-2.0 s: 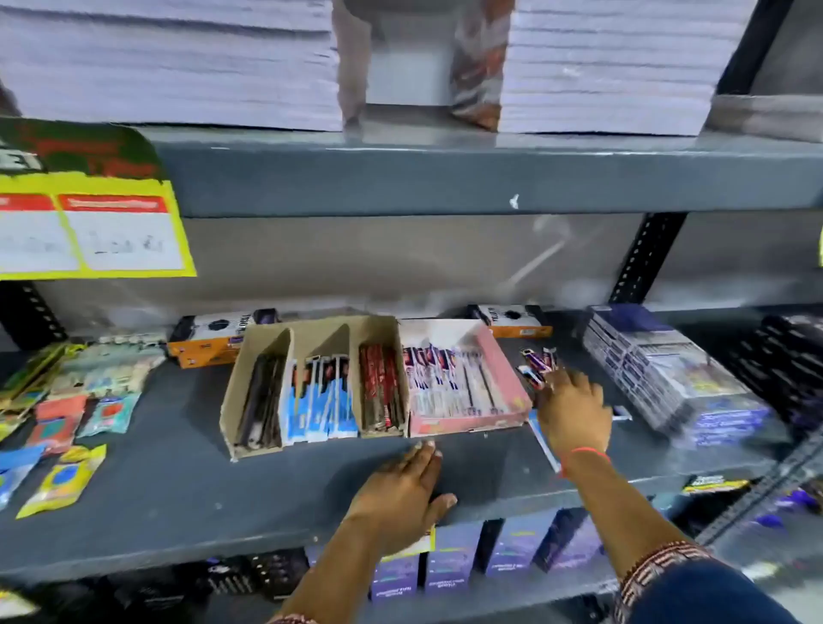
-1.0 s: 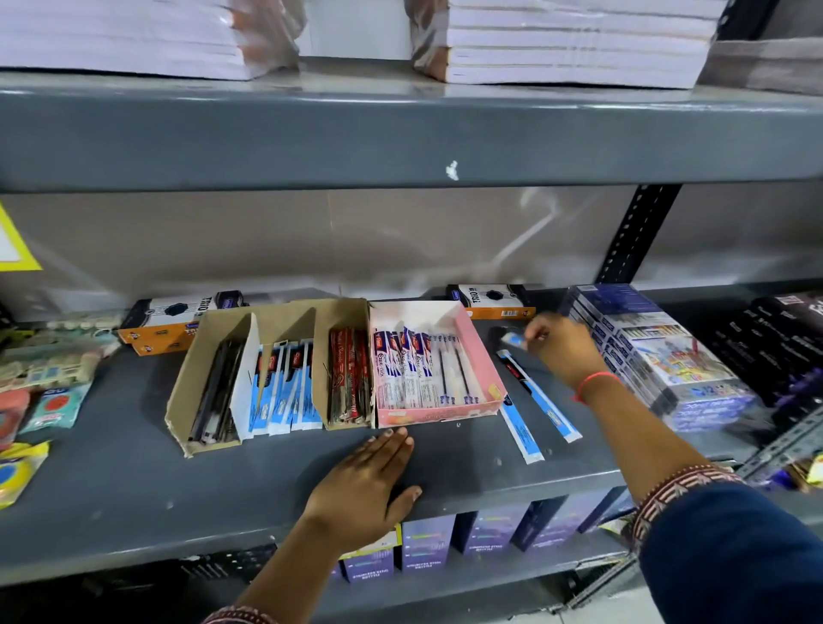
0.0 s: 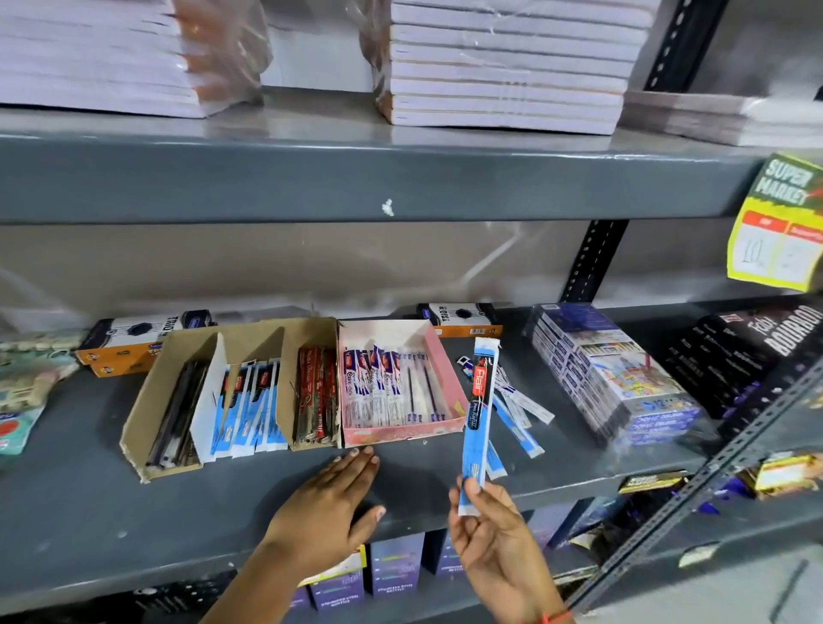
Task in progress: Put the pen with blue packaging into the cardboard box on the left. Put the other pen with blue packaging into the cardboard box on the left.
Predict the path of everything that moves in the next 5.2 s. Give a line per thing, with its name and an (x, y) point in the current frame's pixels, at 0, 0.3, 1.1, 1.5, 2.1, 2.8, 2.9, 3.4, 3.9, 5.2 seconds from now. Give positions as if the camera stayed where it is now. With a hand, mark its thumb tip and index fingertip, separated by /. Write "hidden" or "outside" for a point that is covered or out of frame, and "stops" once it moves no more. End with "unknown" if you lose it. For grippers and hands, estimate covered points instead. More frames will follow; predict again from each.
pen in blue packaging: (478, 422) (455, 420) (235, 409) (230, 408) stops
pen in blue packaging: (492, 454) (492, 454) (492, 454) (492, 454) (492, 454) (490, 388) (493, 393) (401, 403) (227, 388) (271, 406)
left hand: (381, 519)/(372, 480) (376, 526)/(366, 478) (226, 530)/(222, 494) (227, 534)/(220, 496) (395, 492)/(385, 441) (394, 490)/(390, 440) (394, 490)/(390, 442) (358, 487)/(356, 445) (220, 543)/(217, 506) (355, 490)/(350, 444)
right hand: (459, 487)/(472, 485) (444, 479)/(453, 479) (224, 451)/(216, 441) (220, 450)/(218, 430) (500, 423)/(513, 403) (469, 424)/(494, 429) (468, 429)/(495, 435) (399, 439)/(413, 429) (247, 389)/(243, 383) (465, 371)/(457, 368)

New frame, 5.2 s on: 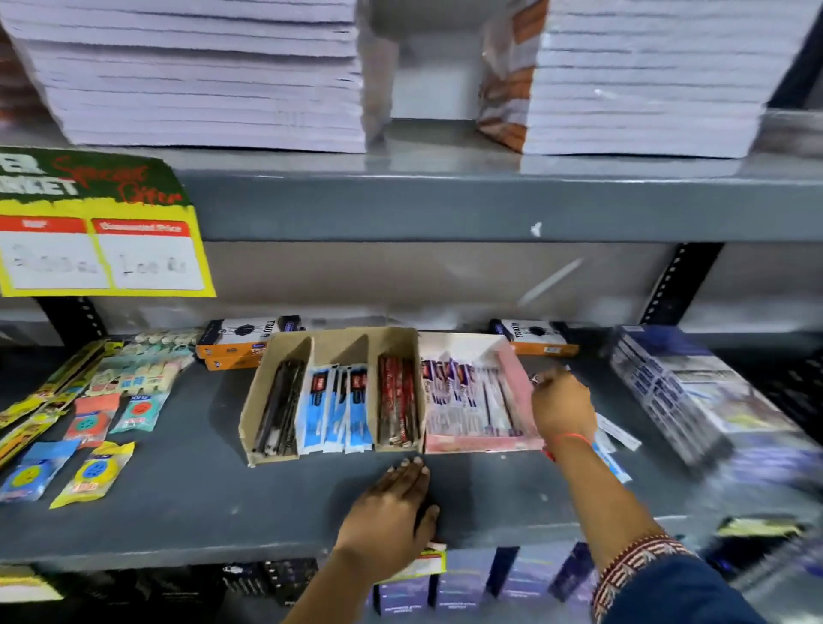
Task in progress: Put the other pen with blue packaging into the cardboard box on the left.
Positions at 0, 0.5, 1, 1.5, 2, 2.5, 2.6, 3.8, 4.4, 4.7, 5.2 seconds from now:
pen in blue packaging: (604, 455) hidden hidden hidden (585, 430) (587, 440) (595, 440) (523, 405) (325, 404) stops
pen in white packaging: (604, 423) (604, 423) (573, 402) (582, 403) stops
left hand: (438, 496)/(431, 451) (472, 496)/(465, 449) (475, 497)/(468, 450) (472, 496)/(465, 449) (472, 497)/(466, 450) (471, 495)/(466, 450) (472, 497)/(466, 449) (472, 495)/(466, 452) (307, 503)/(301, 495) (308, 526)/(308, 497) (309, 523)/(310, 497)
right hand: (548, 389)/(537, 385) (582, 430)/(582, 424) (585, 428)/(581, 423) (573, 432)/(573, 428) (587, 448)/(592, 448) (590, 454)/(587, 441) (604, 450)/(600, 444) (522, 449)/(533, 437) (341, 424)/(331, 413) (331, 394)/(335, 389) (343, 382)/(339, 380)

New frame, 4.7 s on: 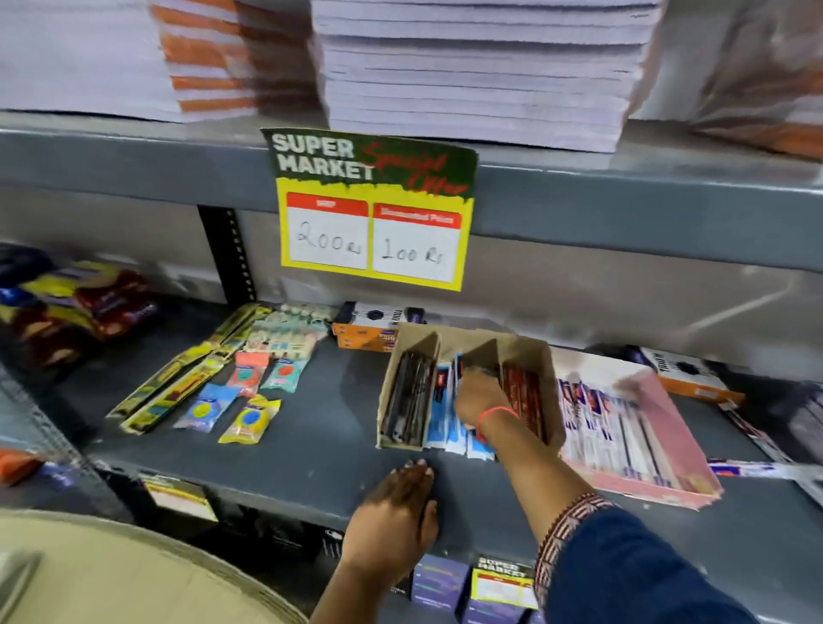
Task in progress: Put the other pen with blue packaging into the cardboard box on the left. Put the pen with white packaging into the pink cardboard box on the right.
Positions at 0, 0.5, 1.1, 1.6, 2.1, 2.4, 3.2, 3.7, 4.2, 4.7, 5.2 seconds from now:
pen in white packaging: (768, 471) (768, 471) (768, 471) (768, 471) (765, 464) (755, 476) outside (775, 450) (643, 402) (621, 425) (638, 430)
left hand: (432, 522)/(431, 491) (433, 518)/(434, 493) (552, 517)/(546, 466) (586, 589)/(587, 530) (585, 583)/(587, 527) (592, 590)/(590, 531) (590, 576)/(588, 527) (586, 575)/(582, 527) (607, 540)/(603, 485) (594, 574)/(587, 532) (577, 531)/(543, 486)
right hand: (464, 394)/(463, 390) (478, 385)/(470, 382) (681, 419)/(682, 398) (732, 449)/(777, 458) (756, 470)/(741, 446) (760, 460)/(743, 446) (788, 468)/(786, 457) (691, 464)/(726, 484) (617, 419)/(618, 397) (620, 416)/(608, 418) (721, 467)/(764, 463)

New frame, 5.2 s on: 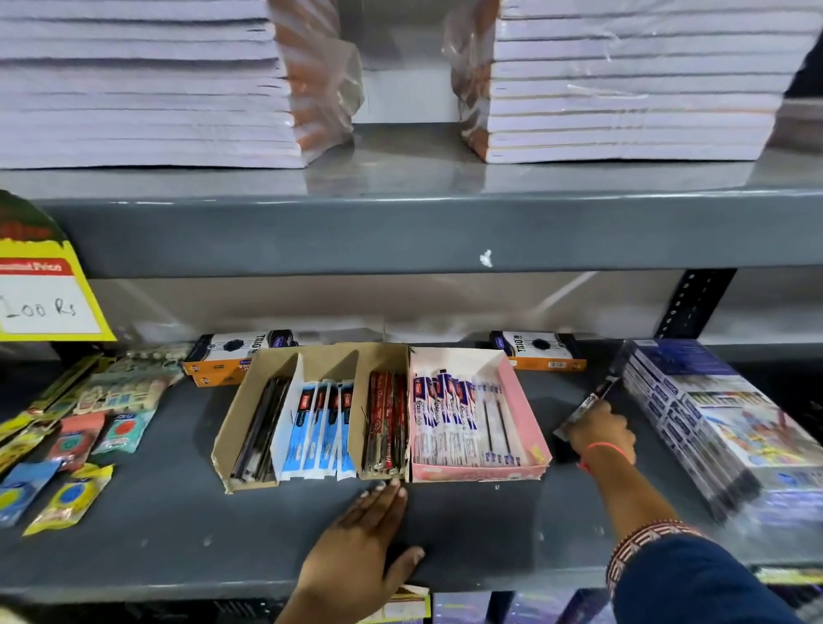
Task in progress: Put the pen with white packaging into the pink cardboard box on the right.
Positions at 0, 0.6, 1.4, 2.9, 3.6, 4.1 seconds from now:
pen in white packaging: (586, 407) (563, 394) (456, 417) (482, 419) stops
left hand: (421, 532)/(403, 491) (424, 559)/(396, 514) (429, 560)/(398, 518) (431, 578)/(409, 478) stops
right hand: (562, 431)/(597, 419) (544, 449)/(545, 445) (465, 438)/(458, 434) (507, 422)/(506, 406) (510, 425)/(506, 423) (507, 421)/(508, 407)

